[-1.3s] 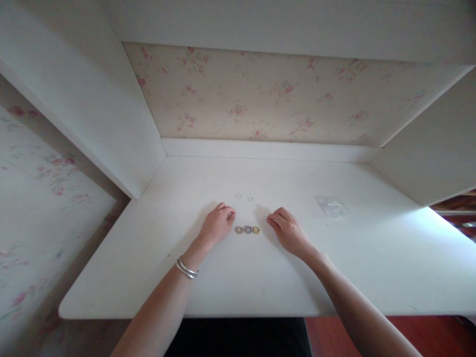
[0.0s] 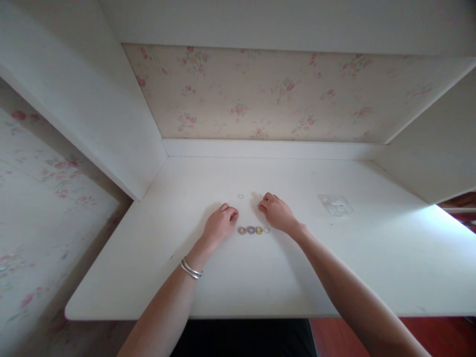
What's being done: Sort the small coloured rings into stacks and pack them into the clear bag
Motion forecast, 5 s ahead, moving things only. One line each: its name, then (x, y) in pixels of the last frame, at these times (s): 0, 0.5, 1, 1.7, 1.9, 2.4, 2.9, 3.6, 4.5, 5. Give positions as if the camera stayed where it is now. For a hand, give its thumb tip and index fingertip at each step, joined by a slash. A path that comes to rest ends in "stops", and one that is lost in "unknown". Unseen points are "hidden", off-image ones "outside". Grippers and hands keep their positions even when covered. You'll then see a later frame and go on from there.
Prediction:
clear plastic compartment tray: (336, 206) (336, 206) (336, 206) (336, 206) (336, 206) (336, 206) (336, 206) (344, 203) (254, 202) (252, 203)
clear plastic lid: (336, 204) (336, 204) (336, 204) (336, 204) (336, 204) (336, 204) (336, 204) hidden (253, 200) (251, 201)
small green ring: (260, 206) (272, 216) (269, 229) (270, 230) (270, 230) hidden hidden hidden hidden hidden
small green ring: (241, 196) (241, 196) (241, 196) (241, 196) (243, 200) (270, 230) stops
left hand: (236, 215)/(238, 217) (236, 215)/(239, 218) (238, 215)/(239, 217) (244, 200)/(243, 198) (244, 200)/(244, 203) (273, 229)/(273, 232) (252, 209)/(253, 211) (233, 211)/(234, 213) (259, 217)/(253, 193) (259, 215)/(253, 192)
right hand: (261, 206)/(260, 210) (274, 218)/(272, 220) (271, 231)/(269, 233) (294, 218)/(288, 218) (295, 217)/(289, 218) (297, 218)/(290, 218) (306, 213)/(300, 212) (327, 200)/(342, 194) (257, 202)/(261, 195) (257, 201)/(255, 198)

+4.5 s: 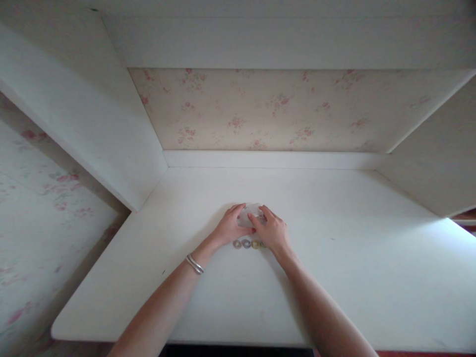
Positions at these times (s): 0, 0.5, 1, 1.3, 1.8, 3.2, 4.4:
clear plastic lid: (251, 212) (249, 213) (248, 214) (247, 214) (247, 213) (290, 217) hidden
left hand: (255, 231)/(249, 206) (255, 229)/(249, 204) (254, 230)/(248, 205) (253, 229)/(245, 204) (254, 227)/(249, 209) (242, 228)/(238, 210) (237, 234)/(238, 236)
right hand: (253, 216)/(257, 208) (253, 215)/(252, 211) (251, 215)/(250, 210) (250, 221)/(250, 210) (253, 222)/(248, 211) (303, 209)/(300, 210) (273, 214)/(273, 220)

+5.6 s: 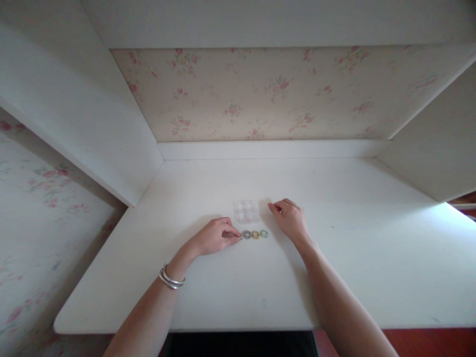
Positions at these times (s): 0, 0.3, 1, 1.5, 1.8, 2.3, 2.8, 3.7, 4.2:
small pink ring: (239, 236) (237, 229) (240, 204) (240, 206) (240, 206) (240, 206) hidden hidden hidden
small pink ring: hidden (238, 236) (237, 238) (237, 238) (237, 237) (246, 217) (244, 206) hidden hidden
small pink ring: hidden hidden hidden hidden hidden (239, 235) (238, 236) (235, 222) (243, 205)
left hand: (240, 239)/(242, 239) (238, 229)/(239, 231) (242, 203)/(243, 205) (229, 216)/(231, 216) (227, 217)/(230, 218) (239, 238)/(242, 238) (240, 237)/(242, 238) (236, 221)/(236, 222) (242, 205)/(244, 204)
right hand: (272, 204)/(272, 211) (259, 214)/(259, 219) (241, 243)/(242, 245) (242, 240)/(240, 242) (243, 237)/(238, 241) (249, 218)/(245, 220) (246, 206)/(243, 206) (243, 243)/(240, 243) (243, 238)/(243, 242)

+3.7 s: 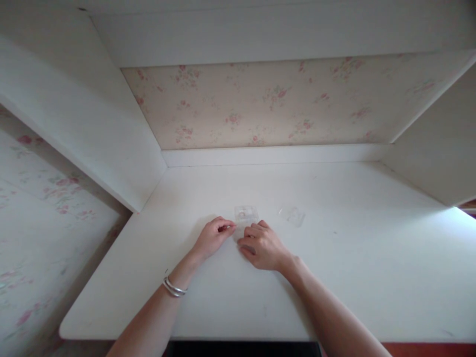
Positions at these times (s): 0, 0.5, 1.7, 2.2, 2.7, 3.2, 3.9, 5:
small pink ring: (235, 227) (243, 210) hidden hidden hidden hidden hidden hidden
left hand: (236, 227)/(236, 228) (242, 210)/(244, 210) (237, 242)/(240, 244) (237, 237)/(238, 242) (233, 219)/(233, 224) (242, 208)/(243, 212) (236, 227)/(240, 228) (248, 244)/(249, 246)
right hand: (243, 248)/(240, 248) (243, 244)/(244, 247) (248, 211)/(245, 210) (256, 213)/(254, 214) (240, 243)/(240, 247) (242, 243)/(240, 248) (252, 219)/(249, 220) (260, 219)/(255, 219)

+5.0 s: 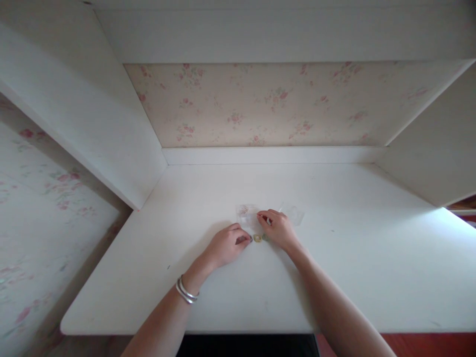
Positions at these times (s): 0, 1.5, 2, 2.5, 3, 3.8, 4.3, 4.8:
small purple ring: (251, 238) (239, 218) (241, 219) hidden hidden hidden (245, 221) (245, 221)
small purple ring: hidden (248, 239) (248, 238) (247, 231) (247, 230) (244, 231) (242, 226) (240, 219)
left hand: (249, 241)/(251, 243) (237, 219)/(239, 218) (239, 222)/(241, 221) (236, 227)/(243, 225) (246, 235)/(245, 226) (246, 233)/(246, 236) (240, 228)/(245, 226) (238, 223)/(244, 219)
right hand: (261, 217)/(257, 217) (253, 242)/(251, 243) (251, 238)/(249, 243) (251, 232)/(248, 236) (250, 230)/(246, 232) (249, 231)/(245, 229) (255, 219)/(252, 217) (256, 222)/(254, 224)

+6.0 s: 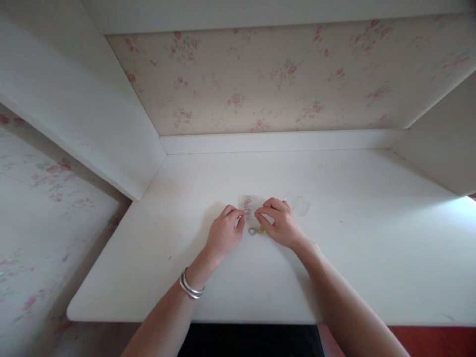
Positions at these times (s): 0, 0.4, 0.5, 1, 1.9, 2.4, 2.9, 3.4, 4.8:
left hand: (244, 217)/(247, 216) (251, 232)/(253, 233) (253, 236)/(254, 234) (249, 224)/(251, 226) (243, 217)/(248, 213) (245, 220)/(249, 218) (243, 223)/(247, 223) (250, 229)/(255, 229) (254, 219)/(254, 220)
right hand: (259, 215)/(255, 215) (260, 211)/(257, 211) (264, 207)/(260, 206) (260, 216)/(256, 217) (255, 225)/(253, 229) (257, 210)/(254, 212) (265, 228)/(263, 231) (264, 229)/(261, 234) (270, 228)/(265, 228)

